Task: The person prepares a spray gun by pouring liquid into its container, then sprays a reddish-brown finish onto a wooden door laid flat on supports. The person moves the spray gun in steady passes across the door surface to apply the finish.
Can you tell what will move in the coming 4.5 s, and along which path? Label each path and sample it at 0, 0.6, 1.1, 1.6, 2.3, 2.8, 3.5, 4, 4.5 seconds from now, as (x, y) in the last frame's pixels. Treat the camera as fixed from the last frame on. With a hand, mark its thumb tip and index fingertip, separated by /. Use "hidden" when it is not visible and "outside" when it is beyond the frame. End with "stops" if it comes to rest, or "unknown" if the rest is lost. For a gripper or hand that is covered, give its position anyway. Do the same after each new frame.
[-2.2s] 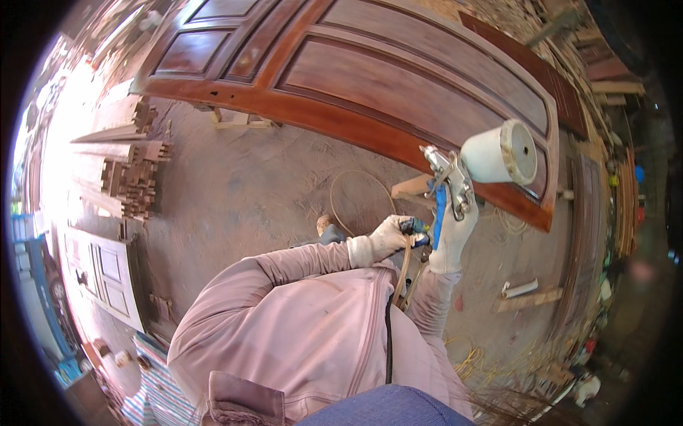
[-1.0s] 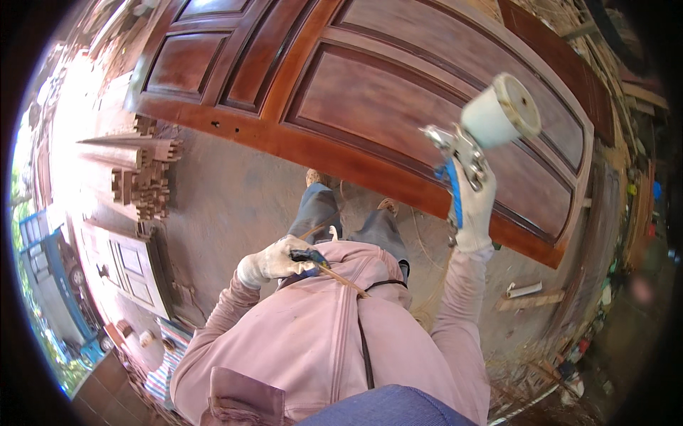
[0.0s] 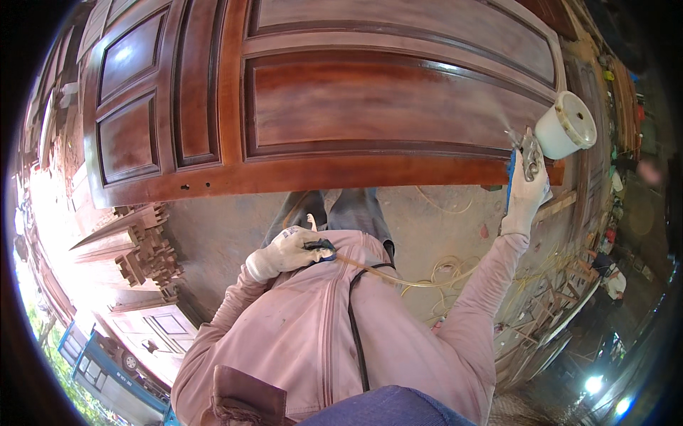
spray gun with white cup: (538, 144) (388, 130) (516, 172) (417, 157) (508, 215) (429, 193) (573, 215) (568, 212) (558, 194)
thin yellow air hose: (390, 279) (338, 277) (362, 290) (334, 285) (345, 293) (346, 299) (467, 282) (474, 273) (473, 267)
left hand: (327, 254)/(325, 249) (301, 263)/(303, 257) (311, 262)/(312, 255) (304, 269)/(306, 261) (315, 271)/(315, 263) (319, 274)/(319, 268) (442, 258)/(436, 253) (458, 249)/(448, 246) (453, 238)/(446, 232)
right hand: (518, 153)/(530, 143) (371, 165)/(371, 136) (497, 183)/(511, 175) (401, 192)/(407, 167) (484, 228)/(497, 220) (414, 219)/(418, 194) (563, 219)/(562, 222) (556, 219)/(559, 215) (549, 206)/(549, 198)

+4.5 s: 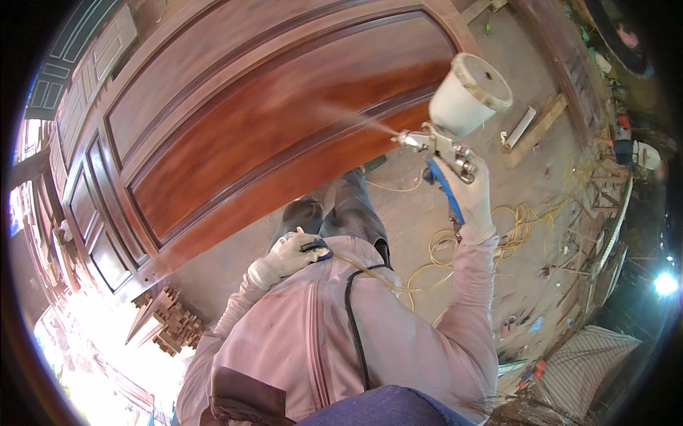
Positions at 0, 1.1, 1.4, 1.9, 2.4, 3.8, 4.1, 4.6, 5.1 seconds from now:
spray gun with white cup: (448, 130) (424, 96) (506, 80) (443, 78) (486, 57) (434, 132) (412, 134) (353, 163) (270, 238)
thin yellow air hose: (374, 274) (382, 260) (401, 248) (390, 247) (398, 242) (357, 258) (339, 267) (319, 269) (312, 292)
left hand: (324, 254)/(322, 247) (328, 244)/(327, 240) (339, 234)/(334, 233) (337, 233)/(333, 231) (335, 232)/(331, 229) (326, 245)/(324, 241) (310, 255)/(310, 251) (273, 230)/(291, 208) (258, 260)/(256, 241)
right hand: (436, 160)/(436, 145) (416, 124)/(414, 104) (492, 95)/(497, 86) (431, 104)/(432, 82) (474, 76)/(477, 67) (425, 176)/(438, 157) (395, 177)/(405, 146) (347, 198)/(347, 165) (331, 372)/(297, 332)

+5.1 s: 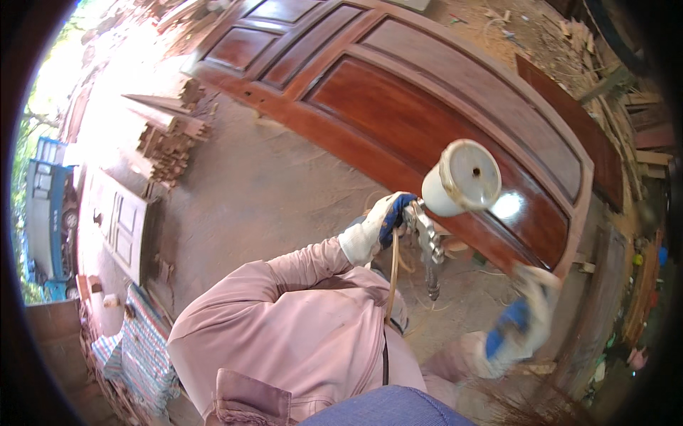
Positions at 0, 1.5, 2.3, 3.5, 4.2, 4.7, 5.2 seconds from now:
spray gun with white cup: (434, 211) (355, 154) (400, 189) (462, 76) (426, 52) (515, 119) (586, 209)
thin yellow air hose: (394, 272) (307, 270) (346, 247) (310, 195) (301, 196) (372, 230) (442, 275)
left hand: (408, 209)/(415, 200) (339, 170)/(348, 151) (376, 172)/(385, 181) (267, 157)/(271, 165) (281, 164)/(283, 170) (334, 179)/(335, 183) (399, 220)/(397, 222)
right hand: (489, 308)/(510, 256) (352, 198)/(362, 179) (368, 215)/(382, 182) (449, 81)/(453, 82) (411, 61)/(415, 62) (501, 121)/(502, 121) (571, 205)/(576, 205)

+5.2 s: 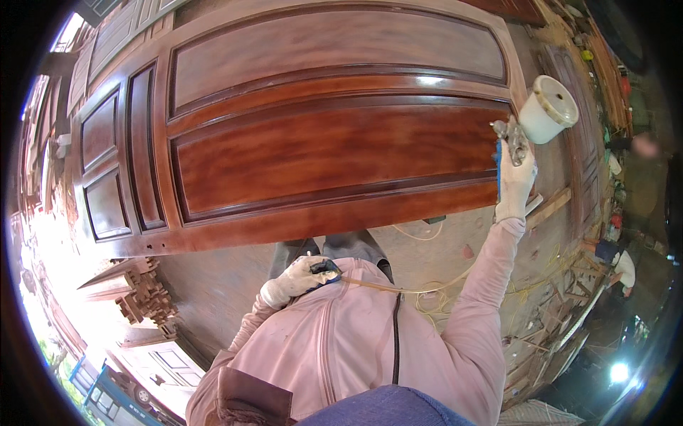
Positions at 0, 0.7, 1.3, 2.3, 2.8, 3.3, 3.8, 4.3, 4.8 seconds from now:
spray gun with white cup: (523, 132) (542, 136) (543, 129) (538, 106) (413, 56) (214, 53) (424, 48) (446, 51) (206, 44)
thin yellow air hose: (400, 290) (441, 276) (452, 266) (458, 250) (399, 261) (324, 255) (392, 260) (395, 262) (323, 238)
left hand: (334, 278)/(335, 272) (378, 267)/(374, 262) (401, 257)/(395, 251) (392, 254)/(386, 247) (323, 270)/(325, 264) (270, 285)/(277, 278) (311, 274)/(312, 262) (315, 273)/(317, 263) (276, 280)/(282, 271)
right hand: (501, 138)/(508, 129) (528, 141)/(529, 139) (535, 138)/(532, 134) (526, 112)/(528, 110) (402, 76)/(402, 70) (213, 76)/(213, 70) (413, 59)/(414, 54) (430, 65)/(437, 52) (200, 62)/(204, 56)

